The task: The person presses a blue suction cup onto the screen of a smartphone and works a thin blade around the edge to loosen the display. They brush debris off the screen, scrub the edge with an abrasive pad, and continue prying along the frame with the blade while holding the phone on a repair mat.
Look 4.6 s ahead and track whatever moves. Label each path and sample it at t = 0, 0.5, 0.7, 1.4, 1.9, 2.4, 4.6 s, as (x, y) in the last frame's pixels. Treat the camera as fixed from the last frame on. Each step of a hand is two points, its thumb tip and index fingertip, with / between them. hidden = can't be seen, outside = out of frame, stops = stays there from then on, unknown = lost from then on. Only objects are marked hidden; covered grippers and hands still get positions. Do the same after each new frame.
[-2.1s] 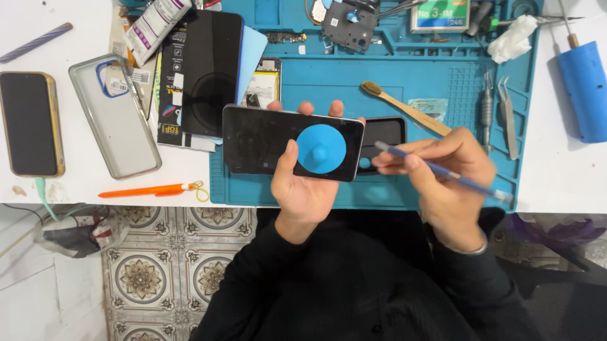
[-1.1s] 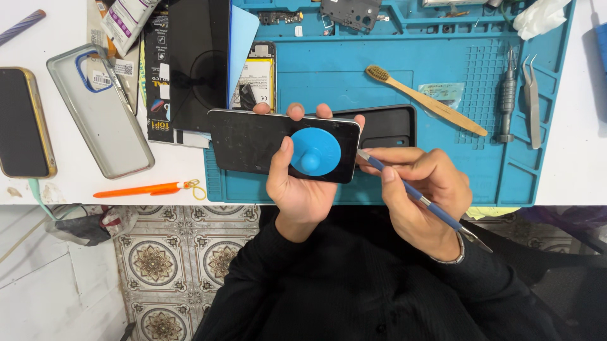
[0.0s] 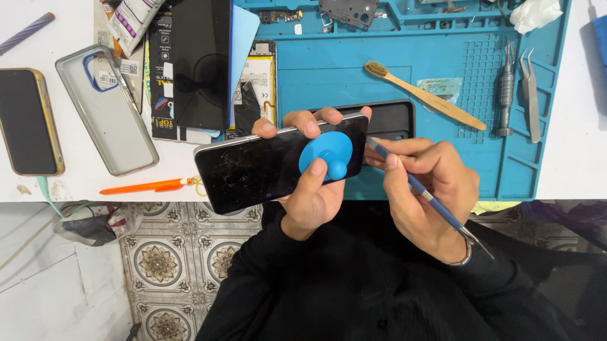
black smartphone with silver frame: (283, 163) (277, 181) (272, 179) (260, 180) (257, 184) (275, 184) (281, 273)
blue suction cup: (326, 156) (318, 174) (313, 174) (299, 177) (289, 191) (295, 194) (317, 291)
blue-handled blade tool: (425, 194) (418, 202) (411, 203) (398, 216) (405, 245) (408, 261) (410, 193)
left hand: (326, 164)/(278, 135) (321, 178)/(275, 154) (316, 178)/(268, 153) (298, 179)/(249, 154) (279, 192)/(251, 157) (280, 191)/(261, 155) (215, 297)/(280, 217)
right hand: (388, 157)/(405, 168) (380, 173)/(394, 182) (374, 175)/(387, 186) (358, 186)/(372, 197) (361, 213)/(377, 224) (366, 232)/(388, 242) outside

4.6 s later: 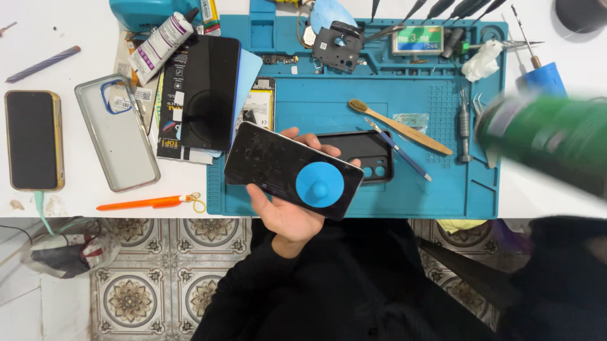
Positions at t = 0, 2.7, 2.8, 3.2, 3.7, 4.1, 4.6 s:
black smartphone with silver frame: (293, 170) (291, 198) (288, 200) (292, 219) (291, 231) (283, 225) (288, 227)
blue suction cup: (320, 185) (316, 209) (313, 210) (317, 228) (315, 239) (307, 231) (311, 237)
bamboo toothbrush: (400, 127) (400, 127) (400, 127) (382, 145) (397, 137) (376, 195) (382, 200)
green spray can: (550, 140) (556, 66) stops
left hand: (243, 181)/(294, 130) (307, 201)/(289, 160) (305, 203)/(288, 162) (308, 222)/(292, 180) (307, 232)/(291, 190) (276, 222)/(280, 189) (267, 220)/(289, 193)

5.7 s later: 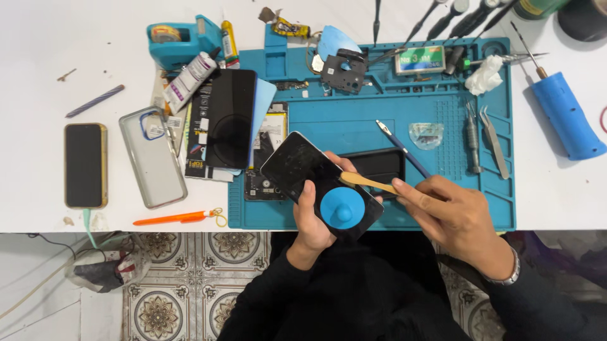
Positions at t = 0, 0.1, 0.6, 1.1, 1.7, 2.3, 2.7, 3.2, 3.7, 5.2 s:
black smartphone with silver frame: (321, 186) (320, 186) (307, 183) (307, 181) (315, 173) (308, 183) (302, 185) (300, 185) (292, 186) (287, 194)
blue suction cup: (342, 208) (341, 208) (335, 189) (338, 187) (343, 179) (328, 191) (320, 193) (320, 193) (314, 194) (313, 207)
bamboo toothbrush: (389, 189) (389, 190) (398, 219) (377, 221) (373, 208) (411, 210) (409, 194) (386, 207) (373, 205) (377, 218)
left hand: (306, 181)/(337, 156) (300, 182)/(335, 157) (309, 180)/(310, 150) (311, 182)/(312, 150) (302, 177)/(312, 143) (271, 202)/(305, 155) (266, 204)/(296, 161) (274, 197)/(296, 161) (270, 194)/(292, 163) (263, 215)/(291, 169)
right hand: (404, 206)/(393, 179) (407, 208)/(396, 181) (411, 228)/(403, 208) (392, 228)/(382, 209) (385, 222)/(378, 202) (419, 223)/(411, 203) (414, 214)/(409, 194) (398, 220)/(392, 201) (394, 209)/(389, 194) (392, 221)/(385, 207)

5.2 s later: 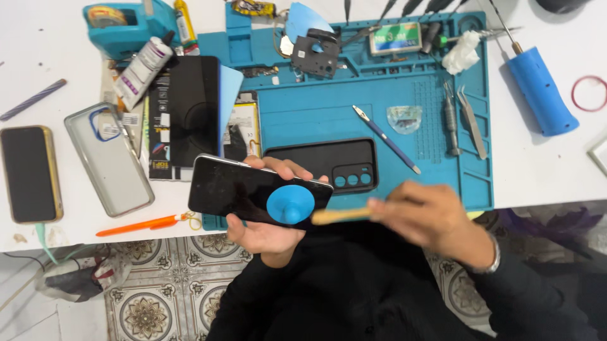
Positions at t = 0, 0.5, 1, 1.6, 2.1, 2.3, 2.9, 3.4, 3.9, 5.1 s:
black smartphone with silver frame: (259, 192) (268, 193) (269, 195) (263, 195) (264, 193) (261, 194) (183, 210) (326, 173) (328, 159) (372, 175)
blue suction cup: (290, 205) (299, 209) (302, 212) (294, 203) (296, 202) (293, 199) (225, 212) (344, 198) (348, 183) (398, 176)
bamboo toothbrush: (364, 213) (363, 192) (375, 197) (363, 221) (338, 224) (357, 218) (352, 153) (481, 82) (513, 106) (513, 106)
black phone case: (324, 165) (324, 165) (324, 165) (324, 165) (324, 165) (324, 165) (333, 176) (438, 99) (489, 63) (489, 63)
left hand: (232, 220)/(262, 162) (245, 221)/(283, 164) (262, 224)/(299, 174) (249, 214)/(264, 161) (231, 221)/(273, 165) (230, 219)/(269, 160) (139, 242)/(175, 165) (311, 160)/(318, 133) (320, 162)/(278, 125) (395, 202)/(393, 156)
right hand: (379, 211)/(371, 198) (370, 200)/(369, 187) (372, 204)/(375, 188) (368, 228)/(378, 221) (345, 236)/(344, 224) (351, 232)/(360, 223) (364, 161)/(360, 148) (464, 129)/(491, 107) (343, 218)/(358, 145) (427, 195)/(436, 132)

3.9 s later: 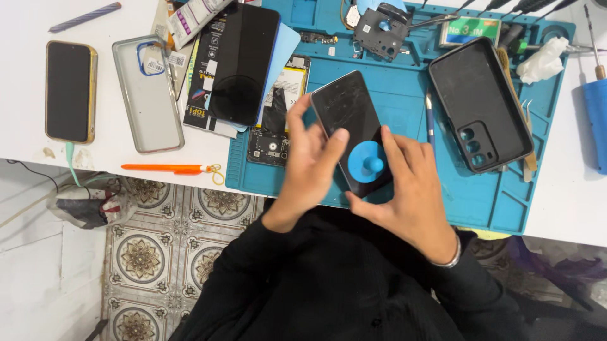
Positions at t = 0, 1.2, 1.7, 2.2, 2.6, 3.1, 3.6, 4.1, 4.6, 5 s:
black smartphone with silver frame: (353, 134) (392, 159) (414, 152) (399, 144) (396, 143) (401, 153) (403, 142) (408, 143) (410, 145) (411, 150)
blue suction cup: (367, 162) (418, 166) (443, 156) (435, 145) (431, 147) (432, 161) (432, 147) (440, 148) (446, 150) (452, 154)
left hand: (344, 134)/(311, 89) (409, 191)/(419, 144) (446, 173)/(448, 152) (441, 167)/(439, 143) (429, 177)/(448, 131) (386, 178)/(385, 115) (404, 173)/(412, 99) (421, 167)/(440, 143) (428, 169)/(445, 145) (433, 171)/(448, 149)
right hand: (353, 196)/(386, 126) (442, 192)/(469, 131) (458, 188)/(485, 137) (438, 184)/(470, 134) (434, 184)/(466, 128) (436, 191)/(481, 134) (433, 186)/(464, 119) (445, 185)/(476, 119) (443, 188)/(476, 123) (446, 192)/(478, 128)

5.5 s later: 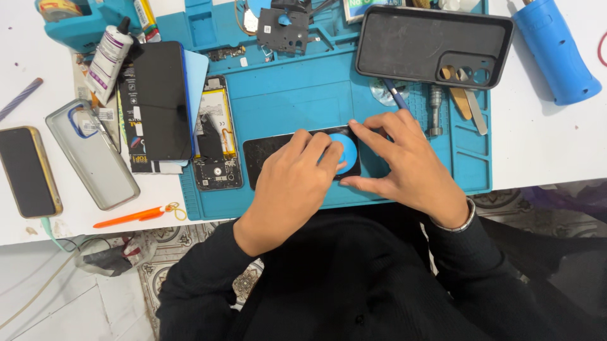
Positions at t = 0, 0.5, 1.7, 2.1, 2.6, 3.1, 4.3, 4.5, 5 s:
black smartphone with silver frame: (302, 158) (299, 162) (276, 191) (274, 188) (272, 187) (267, 183) (306, 141) stops
blue suction cup: (340, 153) (334, 158) (282, 196) (285, 192) (283, 196) (279, 189) (341, 138) stops
blue-handled blade tool: (399, 100) (399, 100) (399, 100) (399, 100) (399, 100) (399, 100) (435, 155) (434, 153) (428, 160)
left hand: (341, 166)/(333, 148) (342, 165)/(334, 145) (278, 202)/(277, 179) (275, 201)/(279, 175) (275, 207)/(274, 180) (272, 196)/(274, 174) (351, 144)/(337, 131) stops
right hand: (346, 186)/(350, 124) (345, 188)/(348, 126) (286, 234)/(306, 158) (290, 225)/(306, 156) (290, 230)/(308, 161) (345, 173)/(351, 127) (399, 140)/(410, 146) (398, 137)/(410, 142) (390, 139)/(404, 148)

